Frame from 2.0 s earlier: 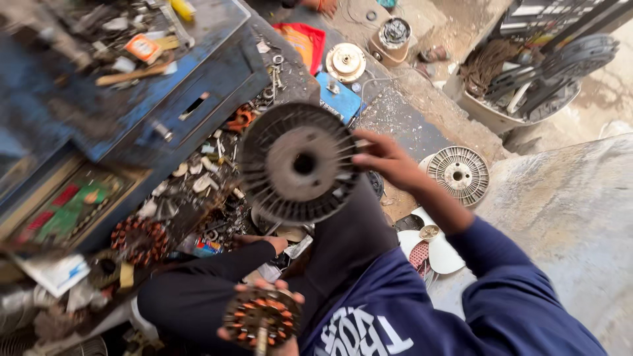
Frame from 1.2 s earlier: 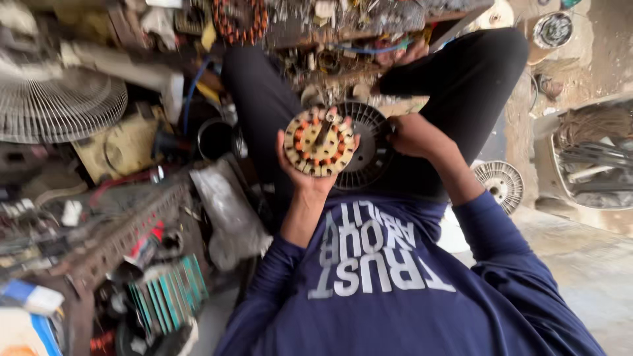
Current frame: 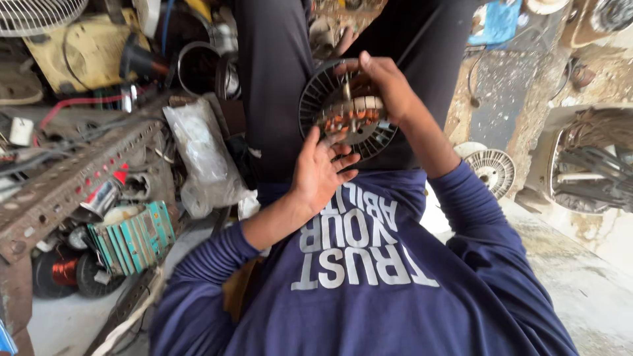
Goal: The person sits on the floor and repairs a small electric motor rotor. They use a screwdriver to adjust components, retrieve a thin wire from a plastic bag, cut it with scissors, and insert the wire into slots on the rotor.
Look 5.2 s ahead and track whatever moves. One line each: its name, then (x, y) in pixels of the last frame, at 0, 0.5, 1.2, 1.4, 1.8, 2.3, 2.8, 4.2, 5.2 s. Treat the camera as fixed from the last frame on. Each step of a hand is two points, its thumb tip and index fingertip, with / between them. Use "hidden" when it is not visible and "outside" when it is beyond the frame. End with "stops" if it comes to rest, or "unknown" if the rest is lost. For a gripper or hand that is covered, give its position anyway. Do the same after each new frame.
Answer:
copper-wound motor rotor with shaft: (350, 112) (348, 105) (350, 106) (360, 96) (363, 97) (361, 96) (363, 85) (367, 97) (370, 98)
yellow screwdriver: hidden hidden hidden hidden hidden hidden hidden (445, 99) (452, 87)
left hand: (311, 132)/(342, 135) (348, 63)/(350, 36) (339, 60)/(348, 51) (345, 63)/(350, 51) (373, 99)/(373, 70) (356, 83)/(365, 71) (357, 88)/(357, 48) (379, 93)/(368, 54) (373, 102)/(358, 68)
right hand: (365, 54)/(338, 74) (386, 55)/(365, 53) (392, 57)/(372, 57) (397, 48)/(380, 56) outside unknown

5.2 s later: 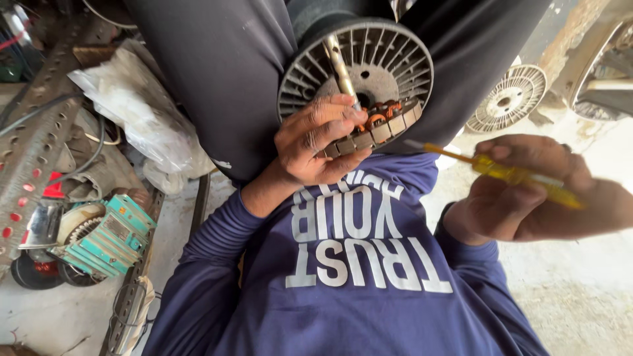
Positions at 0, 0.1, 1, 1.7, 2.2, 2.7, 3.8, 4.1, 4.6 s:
copper-wound motor rotor with shaft: (370, 127) (369, 128) (359, 155) (365, 170) (361, 197) (362, 164) (370, 126) stops
yellow screwdriver: (494, 169) (497, 161) (405, 103) (412, 141) (419, 176) hidden (421, 156) (409, 166) (411, 179)
left hand: (372, 153)/(352, 113) (374, 162)/(356, 104) (349, 235)/(339, 124) (365, 229)/(388, 261) (362, 257)/(367, 234) (322, 223)/(354, 103) (205, 184)/(215, 113) (104, 200)/(105, 145) (344, 185)/(322, 183)
right hand: (522, 181)/(564, 169) (537, 172)/(591, 156) (410, 147)/(416, 142) (416, 202)/(432, 165) (419, 224)/(428, 196) (424, 185)/(394, 155) (424, 156)/(437, 149) (408, 173)/(422, 161) (425, 179)/(429, 178)

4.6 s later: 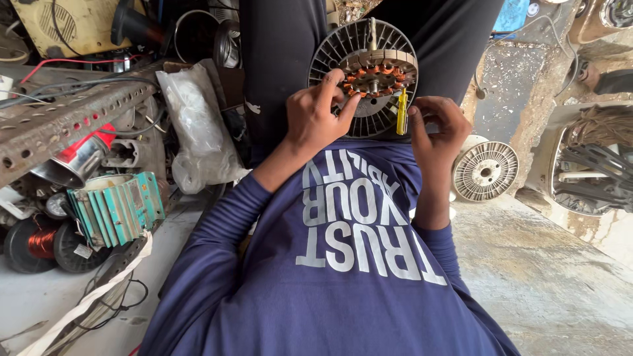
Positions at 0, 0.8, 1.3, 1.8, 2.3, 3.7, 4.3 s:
yellow screwdriver: (403, 109) (394, 102) (423, 89) (438, 83) (424, 45) (400, 19) (401, 20)
left hand: (356, 93)/(343, 75) (337, 91)/(318, 52) (361, 77)/(344, 34) (380, 70)/(373, 31) (380, 57)/(371, 39) (377, 62)/(366, 42) (375, 62)/(364, 45)
right hand: (413, 106)/(416, 104) (386, 119)/(402, 99) (429, 106)/(437, 98) (475, 97)/(478, 87) (456, 46)/(460, 39) outside outside/(423, 4)

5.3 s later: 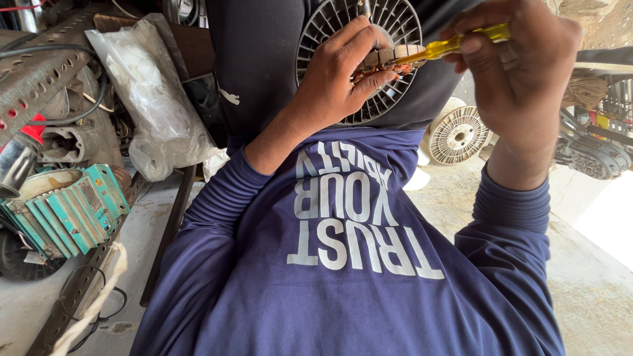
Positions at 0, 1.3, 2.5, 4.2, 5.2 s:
yellow screwdriver: (445, 46) (416, 74) (417, 68) (400, 100) (400, 100)
left hand: (399, 74)/(386, 52) (401, 73)/(391, 54) (400, 74)/(392, 48) outside outside
right hand: (472, 26)/(463, 28) (440, 68)/(436, 73) (434, 65)/(431, 68) (306, 279)/(304, 239) (210, 180)/(195, 159)

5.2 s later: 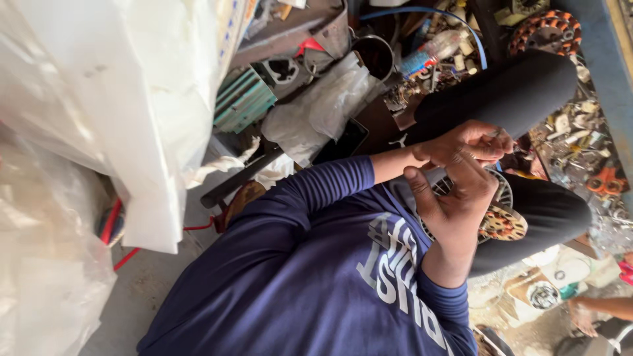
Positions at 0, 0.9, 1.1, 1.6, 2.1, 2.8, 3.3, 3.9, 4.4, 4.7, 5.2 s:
clear plastic bag with white contents: (318, 109) (318, 109) (348, 90) (322, 109) (333, 104) (336, 106) (331, 93) (322, 90) (321, 90) (324, 91) (332, 88)
left hand: (496, 157)/(505, 154) (374, 101)/(380, 91) (337, 113)/(340, 96) (322, 104)/(326, 89) (328, 101)/(326, 87) (325, 96)/(329, 88) (323, 86)/(329, 77) (329, 71)/(330, 66) (326, 71)/(328, 64) (326, 72)/(328, 66) (331, 71)/(336, 68)
right hand: (410, 160)/(424, 145) (385, 165)/(385, 157) (349, 126)/(351, 124) (340, 113)/(341, 108) (336, 107)/(335, 105) (345, 95)/(346, 92) (339, 92)/(345, 86) (341, 74)/(341, 75) (345, 77)/(342, 76) (344, 80)/(344, 79) (367, 131)/(372, 126)

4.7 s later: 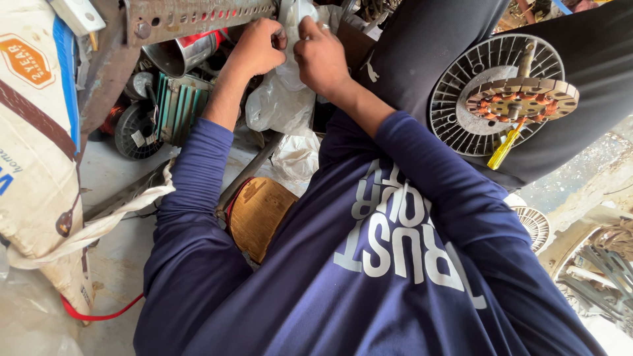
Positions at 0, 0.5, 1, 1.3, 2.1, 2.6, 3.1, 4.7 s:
clear plastic bag with white contents: (285, 75) (291, 68) (302, 71) (312, 70) stops
small white insulation pieces: hidden (323, 94) (467, 160) (478, 152) (481, 159) stops
left hand: (280, 54)/(279, 46) (281, 51)/(284, 45) (304, 64)/(309, 62) (307, 73)/(315, 54) (303, 79)/(307, 64) (445, 148)/(443, 140) (407, 51)/(404, 51) (498, 170)/(500, 168)
right hand: (298, 53)/(297, 52) (339, 97)/(341, 89) (482, 165)/(487, 159) (492, 163)/(496, 149) (556, 164)/(560, 156) (549, 174)/(562, 172) (573, 163)/(585, 162) outside

